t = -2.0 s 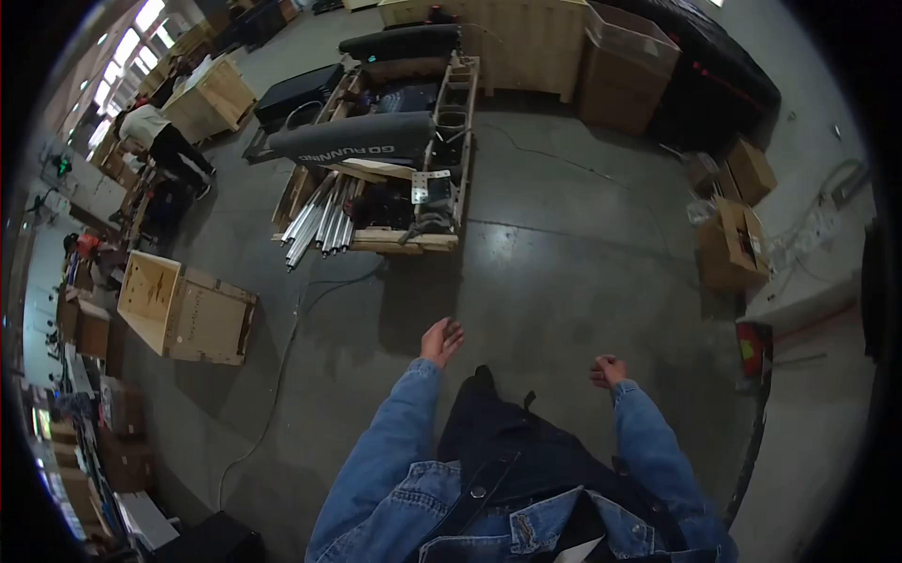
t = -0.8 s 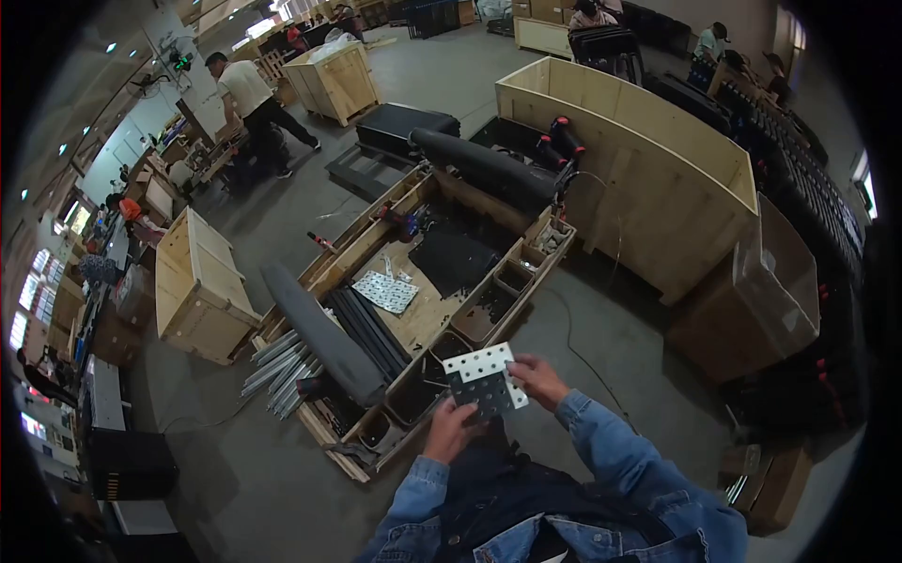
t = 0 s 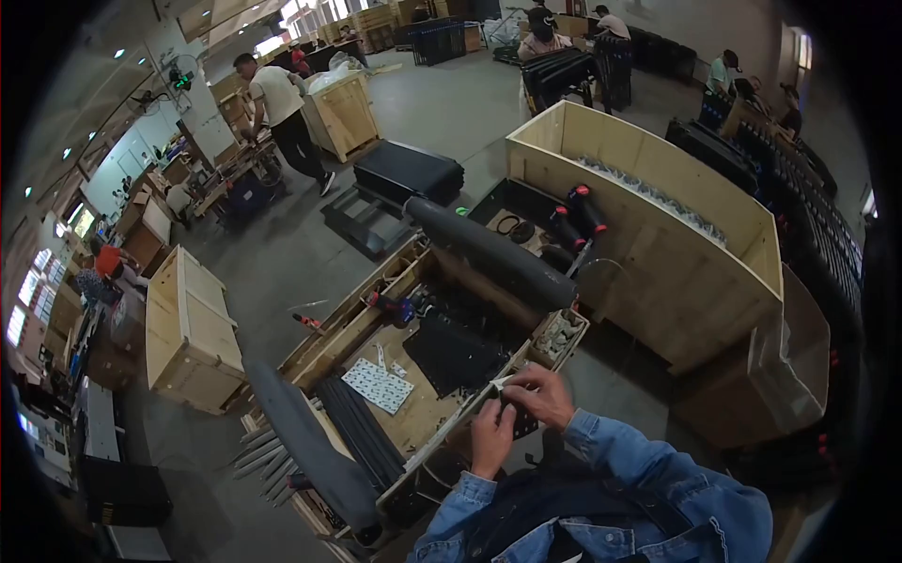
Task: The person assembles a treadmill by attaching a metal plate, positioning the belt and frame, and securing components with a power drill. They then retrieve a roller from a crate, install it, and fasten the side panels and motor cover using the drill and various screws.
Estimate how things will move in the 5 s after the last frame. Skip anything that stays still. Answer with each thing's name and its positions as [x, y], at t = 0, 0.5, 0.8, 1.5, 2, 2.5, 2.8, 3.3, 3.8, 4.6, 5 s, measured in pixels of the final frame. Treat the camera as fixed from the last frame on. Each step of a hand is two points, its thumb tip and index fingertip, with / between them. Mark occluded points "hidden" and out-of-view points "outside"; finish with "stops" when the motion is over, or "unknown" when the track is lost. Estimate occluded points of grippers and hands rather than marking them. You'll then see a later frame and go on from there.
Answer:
white sheet of black adhesive pads: [513, 403] [573, 232] [584, 238] [567, 259] [553, 302] [525, 430] [535, 431] [543, 398] [554, 391] [581, 369] [581, 368]
small black square pad: hidden hidden hidden hidden hidden hidden hidden hidden hidden [541, 347] [547, 378]
left hand: [512, 406]/[508, 408] [528, 333]/[528, 339] [542, 336]/[540, 344] [508, 359]/[509, 351] [509, 387]/[508, 379] [506, 442]/[513, 434] [508, 438]/[513, 431] [505, 422]/[508, 417] [518, 419]/[512, 415] [534, 414]/[532, 410] [532, 415]/[531, 411]
right hand: [508, 394]/[509, 386] [537, 325]/[537, 318] [544, 326]/[545, 323] [537, 263]/[535, 270] [518, 337]/[514, 344] [506, 407]/[504, 412] [511, 403]/[506, 407] [520, 399]/[521, 404] [530, 376]/[527, 381] [542, 337]/[540, 342] [547, 367]/[544, 374]

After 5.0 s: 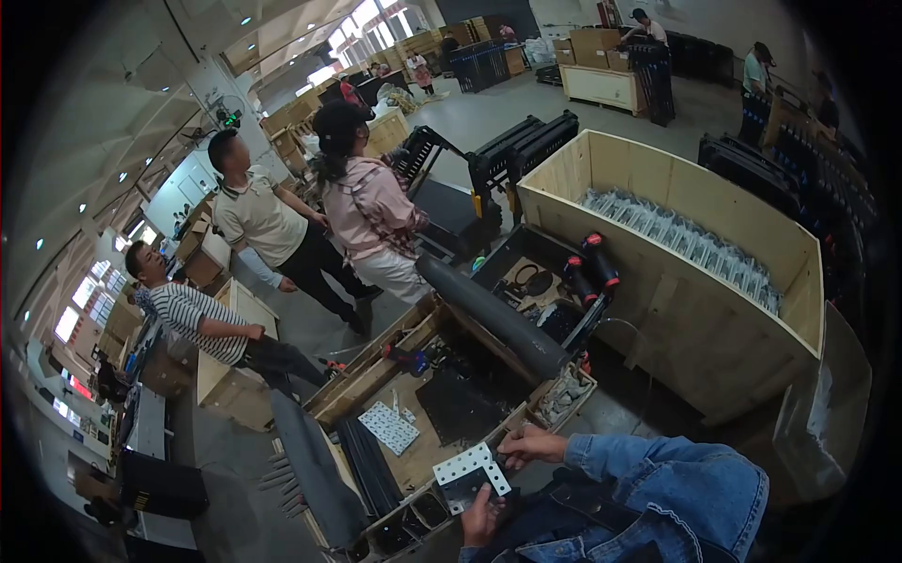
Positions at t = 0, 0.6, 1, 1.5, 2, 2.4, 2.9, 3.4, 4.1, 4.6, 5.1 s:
white sheet of black adhesive pads: [471, 477] [457, 489] [458, 489] [465, 489] [452, 503] [440, 511] [444, 492] [436, 488] [419, 450] [394, 461] [353, 528]
small black square pad: [500, 457] [485, 474] [486, 474] [483, 484] hidden hidden hidden [487, 335] [486, 338] [454, 357] hidden
small black square pad: hidden hidden hidden hidden hidden hidden hidden hidden hidden [382, 445] [324, 490]
left hand: [484, 487]/[487, 483] [472, 497]/[476, 493] [475, 497]/[480, 492] [479, 500]/[480, 494] [468, 510]/[471, 504] [457, 523]/[461, 518] [457, 504]/[460, 502] [457, 491]/[459, 493] [440, 453]/[438, 453] [419, 465]/[418, 462] [359, 532]/[362, 530]
right hand: [500, 448]/[501, 452] [492, 467]/[492, 471] [494, 465]/[494, 469] [490, 473]/[491, 476] [466, 493]/[470, 496] [458, 504]/[462, 506] [482, 411]/[486, 414] [489, 334]/[496, 336] [498, 340]/[497, 335] [408, 447]/[403, 441] [352, 493]/[354, 490]

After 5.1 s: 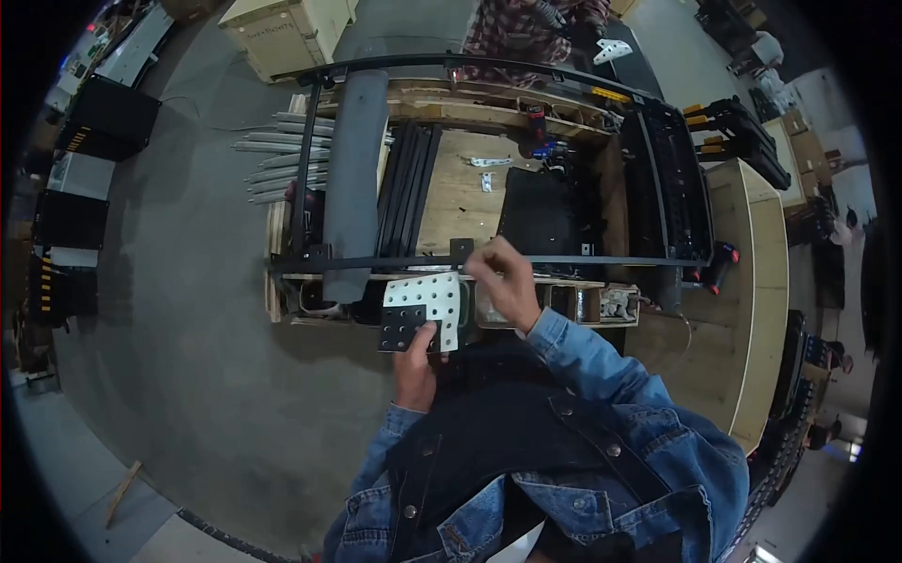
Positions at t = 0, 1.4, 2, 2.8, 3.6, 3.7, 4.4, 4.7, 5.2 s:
white sheet of black adhesive pads: [420, 312] [322, 342] [327, 318] hidden [310, 267] [309, 266] [307, 264] [307, 276] hidden
black metal treadmill frame: [493, 169] [493, 169] [459, 170] [507, 180] [512, 169] stops
black support bar: hidden hidden hidden hidden hidden hidden [421, 186] [474, 269] [527, 310]
left hand: [429, 324]/[433, 324] [336, 358]/[336, 351] [338, 333]/[342, 328] [378, 251]/[395, 251] [315, 270]/[313, 272] [319, 267]/[320, 269] [320, 267]/[322, 262] [320, 268]/[322, 262] [359, 285]/[348, 277]
right hand: [472, 270]/[475, 266] [316, 240]/[325, 241] [314, 247]/[315, 222] [597, 249]/[604, 259] [445, 267]/[444, 264] [413, 246]/[414, 242] [429, 219]/[424, 228] [471, 317]/[475, 319] [534, 349]/[525, 353]

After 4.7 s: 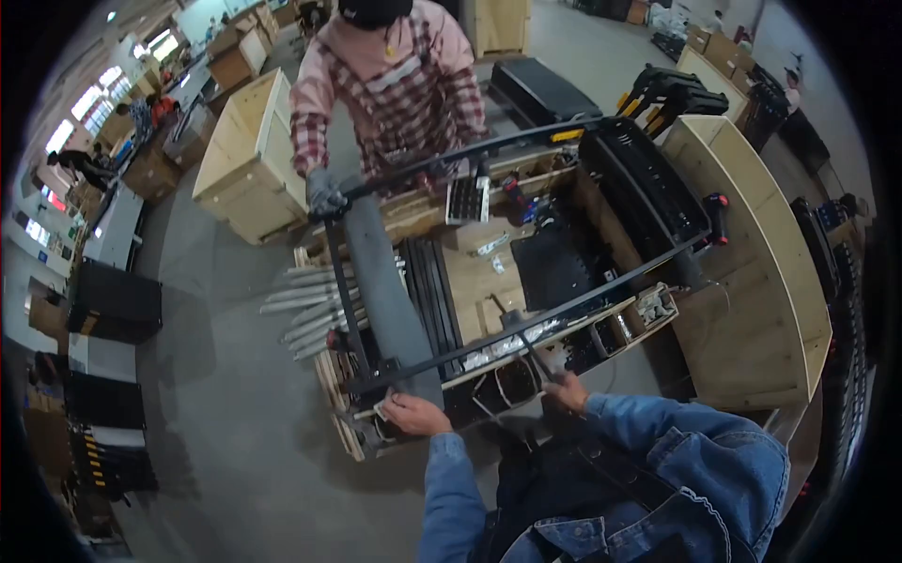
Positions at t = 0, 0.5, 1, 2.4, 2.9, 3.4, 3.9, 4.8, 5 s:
white sheet of black adhesive pads: [385, 407] hidden hidden [422, 417] stops
black metal treadmill frame: [514, 239] [514, 239] [559, 228] [598, 234] stops
black support bar: [524, 342] [587, 355] [644, 359] [671, 317] [668, 313] [664, 308] [661, 309] [678, 310] [680, 315]
left hand: [394, 396]/[392, 390] [438, 396]/[423, 394] [478, 316]/[491, 309] [578, 437]/[571, 433] [558, 450]/[553, 446] [557, 452]/[549, 449] [556, 452]/[547, 450] [599, 376]/[587, 369] [625, 371]/[616, 361]
right hand: [541, 383]/[544, 384] [604, 383]/[599, 391] [666, 393]/[656, 395] [686, 378]/[678, 383] [683, 375]/[675, 381] stops

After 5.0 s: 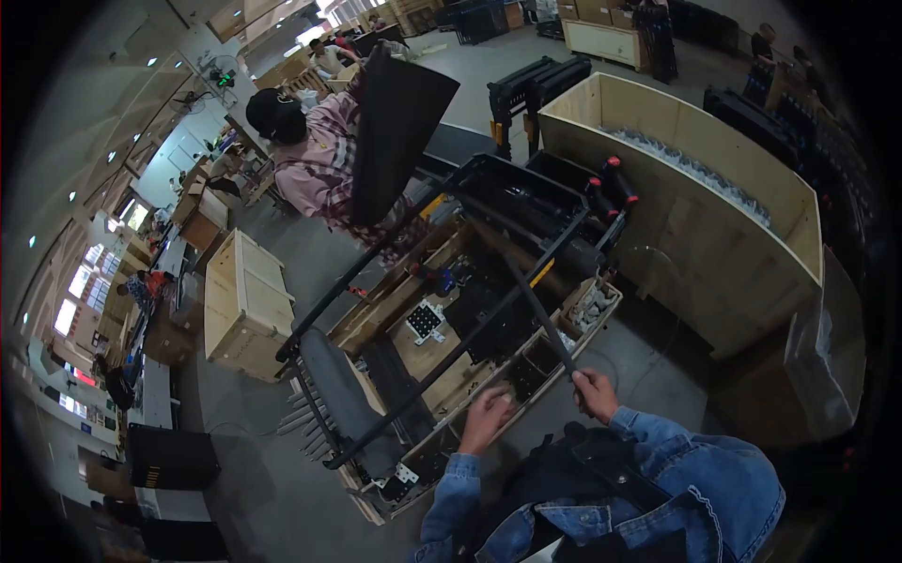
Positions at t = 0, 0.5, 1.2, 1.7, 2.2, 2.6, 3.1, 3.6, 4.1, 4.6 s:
black support bar: [545, 324] [496, 269] [430, 266] [444, 287] [469, 302] hidden hidden hidden hidden hidden
black treadmill belt and deck: [395, 134] [349, 236] [397, 290] [408, 290] [417, 287] [424, 297] [421, 308] [426, 311] [428, 314] [432, 321]
left hand: [504, 397]/[504, 389] [409, 324]/[378, 306] [441, 338]/[428, 332] [303, 321]/[313, 321] [370, 368]/[379, 365] [381, 384]/[393, 385] [428, 333]/[418, 334] [326, 454]/[321, 451] [331, 455]/[327, 450] [326, 459]/[322, 461]
right hand: [576, 374]/[572, 384] [577, 336]/[568, 339] [445, 284]/[441, 271] [452, 291]/[452, 296] [502, 240]/[506, 248] [535, 230]/[541, 234] [520, 227]/[502, 205] [528, 224]/[532, 219] [530, 218]/[533, 214] [558, 226]/[553, 218]

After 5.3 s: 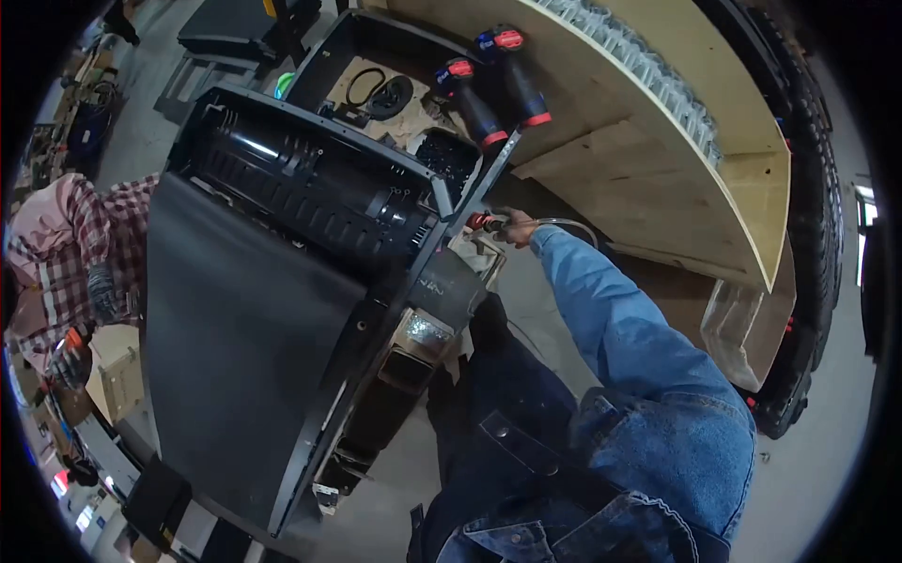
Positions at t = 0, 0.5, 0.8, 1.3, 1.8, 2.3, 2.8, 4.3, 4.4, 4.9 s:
orange pneumatic screwdriver: [486, 222] [521, 189] [582, 235] [575, 385] [363, 504] [336, 491] [352, 438] [292, 521] [269, 506] [297, 446]
left hand: [420, 465]/[424, 463] [414, 471]/[418, 470] [362, 461]/[363, 461] [337, 464]/[332, 466] [347, 479]/[346, 475] [364, 505]/[360, 496] [357, 491]/[351, 488] [316, 467]/[291, 467] [315, 467]/[291, 466] [341, 478]/[334, 480]
right hand: [493, 235]/[494, 225] [522, 212]/[517, 203] [585, 224]/[578, 215] [583, 375]/[568, 355] [350, 511]/[333, 481] [315, 494]/[298, 465] [328, 444]/[321, 411] [297, 519]/[276, 520] [283, 510]/[259, 507] [325, 465]/[315, 448]

